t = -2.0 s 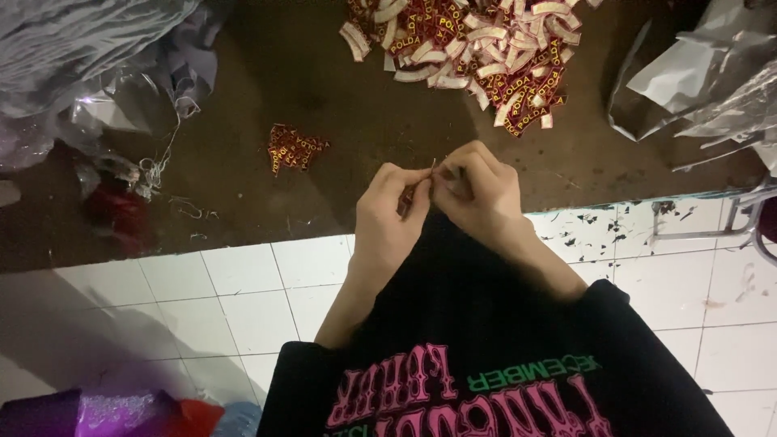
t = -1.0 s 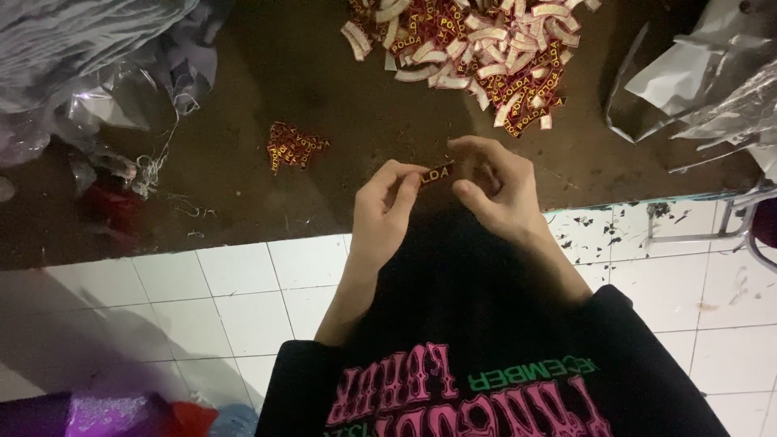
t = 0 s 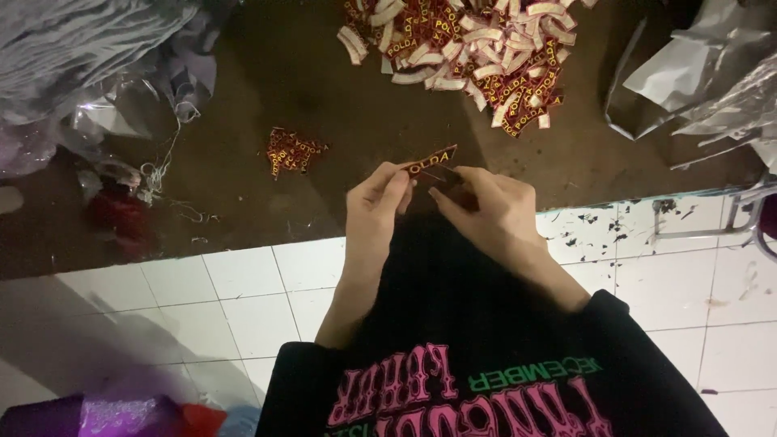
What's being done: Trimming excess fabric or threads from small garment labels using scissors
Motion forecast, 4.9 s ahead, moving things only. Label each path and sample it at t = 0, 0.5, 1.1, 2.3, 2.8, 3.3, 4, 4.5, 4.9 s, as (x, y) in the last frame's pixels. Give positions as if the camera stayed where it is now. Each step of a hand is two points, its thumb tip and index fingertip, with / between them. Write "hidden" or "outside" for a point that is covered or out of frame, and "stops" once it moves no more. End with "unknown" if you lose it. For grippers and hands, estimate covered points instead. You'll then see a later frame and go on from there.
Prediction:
small metal thread snips: (452, 181) (449, 178) (447, 180) (434, 181) (437, 177) (431, 186) (432, 184) (449, 170) (472, 160)
maroon POLDA label: (430, 160) (424, 154) (422, 154) (419, 161) (416, 157) (415, 169) (416, 167) (415, 163) (435, 175)
left hand: (405, 175)/(423, 180) (411, 179)/(418, 175) (413, 177)/(418, 177) (405, 178)/(409, 185) (406, 176)/(409, 185) (406, 183)/(411, 188) (403, 182)/(412, 185) (400, 180)/(409, 180) (425, 180)/(425, 182)
right hand: (437, 196)/(454, 173) (435, 196)/(451, 173) (431, 194)/(450, 177) (424, 196)/(434, 173) (426, 189)/(438, 165) (427, 198)/(424, 186) (424, 194)/(425, 176) (436, 189)/(445, 163) (440, 174)/(437, 173)

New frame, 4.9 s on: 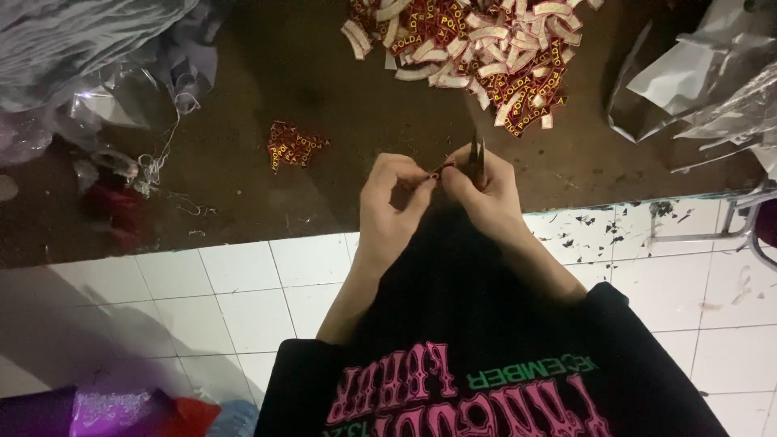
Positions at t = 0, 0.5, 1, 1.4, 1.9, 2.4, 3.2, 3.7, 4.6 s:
small metal thread snips: (477, 158) (485, 147) (450, 178) (446, 178) (444, 174) (444, 179) (487, 161) (478, 150) hidden
maroon POLDA label: (439, 172) (435, 170) (430, 162) (426, 163) (432, 161) (436, 155) (443, 175) (428, 171) (290, 150)
left hand: (430, 176)/(430, 179) (416, 174)/(422, 187) (426, 174)/(429, 177) (425, 179)/(429, 178) (426, 177)/(430, 176) (418, 173)/(425, 173) (422, 176)/(434, 178) (406, 188)/(415, 184) (304, 158)/(283, 148)
right hand: (444, 171)/(441, 170) (451, 163)/(448, 163) (440, 178)/(448, 179) (439, 183)/(445, 174) (437, 182)/(444, 173) (442, 197)/(447, 175) (457, 178)/(458, 153) (450, 162)/(449, 161) (469, 88)/(485, 49)

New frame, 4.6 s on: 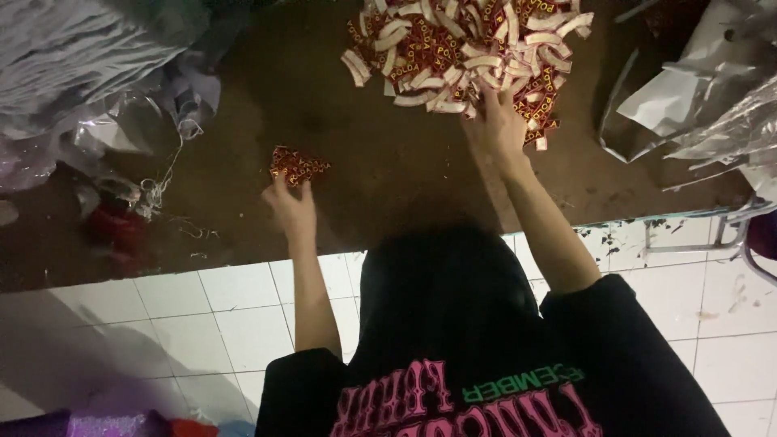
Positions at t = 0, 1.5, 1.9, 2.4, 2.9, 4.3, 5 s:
maroon POLDA label: hidden (434, 182) (443, 186) (429, 182) (432, 179) (429, 198) (409, 179)
left hand: (306, 182)/(285, 172) (407, 203)/(426, 199) (410, 204)/(426, 197) (401, 202)/(417, 204) (404, 201)/(419, 200) (419, 210)/(428, 194) (389, 189)/(395, 188)
right hand: (466, 113)/(480, 77) (444, 221)/(456, 195) (440, 223)/(455, 198) (438, 224)/(443, 198) (441, 223)/(441, 202) (433, 205)/(441, 190) (436, 236)/(441, 235)

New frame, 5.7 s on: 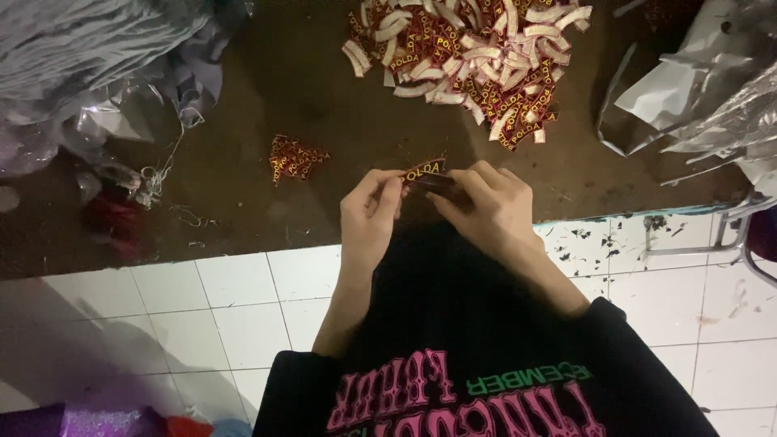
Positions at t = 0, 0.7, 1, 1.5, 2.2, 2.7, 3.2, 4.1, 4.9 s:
right hand: (437, 197)/(449, 177) (440, 200)/(452, 179) (442, 199)/(453, 174) (426, 202)/(447, 178) (426, 206)/(428, 190) (425, 195)/(432, 184) (430, 196)/(437, 183) (431, 198)/(445, 178) (435, 206)/(441, 183)

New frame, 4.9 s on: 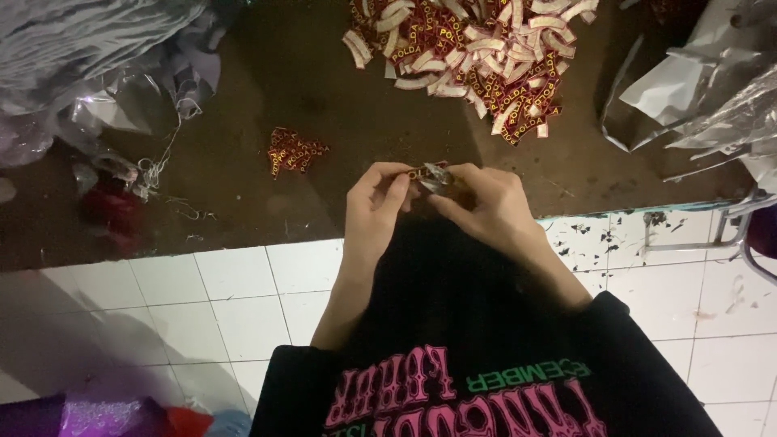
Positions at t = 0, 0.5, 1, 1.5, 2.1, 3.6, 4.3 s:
maroon POLDA label: (420, 172) (423, 172) (423, 169) (421, 169) (419, 170) (415, 157) (417, 162)

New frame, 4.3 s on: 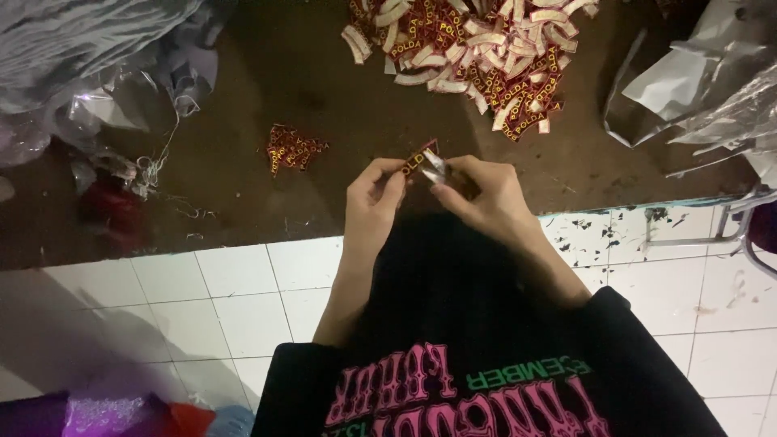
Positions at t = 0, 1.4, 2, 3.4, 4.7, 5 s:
small metal thread snips: (437, 170) (444, 151) (435, 167) (421, 181) (454, 163) (470, 158)
maroon POLDA label: (418, 159) (418, 168) (411, 162) (405, 165) (427, 175) (433, 178)
left hand: (402, 175)/(412, 171) (403, 181)/(413, 176) (401, 175)/(408, 169) (398, 175)/(403, 178) (418, 185)/(425, 179) (426, 184)/(431, 182)
right hand: (434, 190)/(441, 171) (438, 165)/(442, 156) (427, 181)/(429, 161) (422, 199)/(425, 177) (431, 178)/(440, 152) (439, 164)/(436, 166)

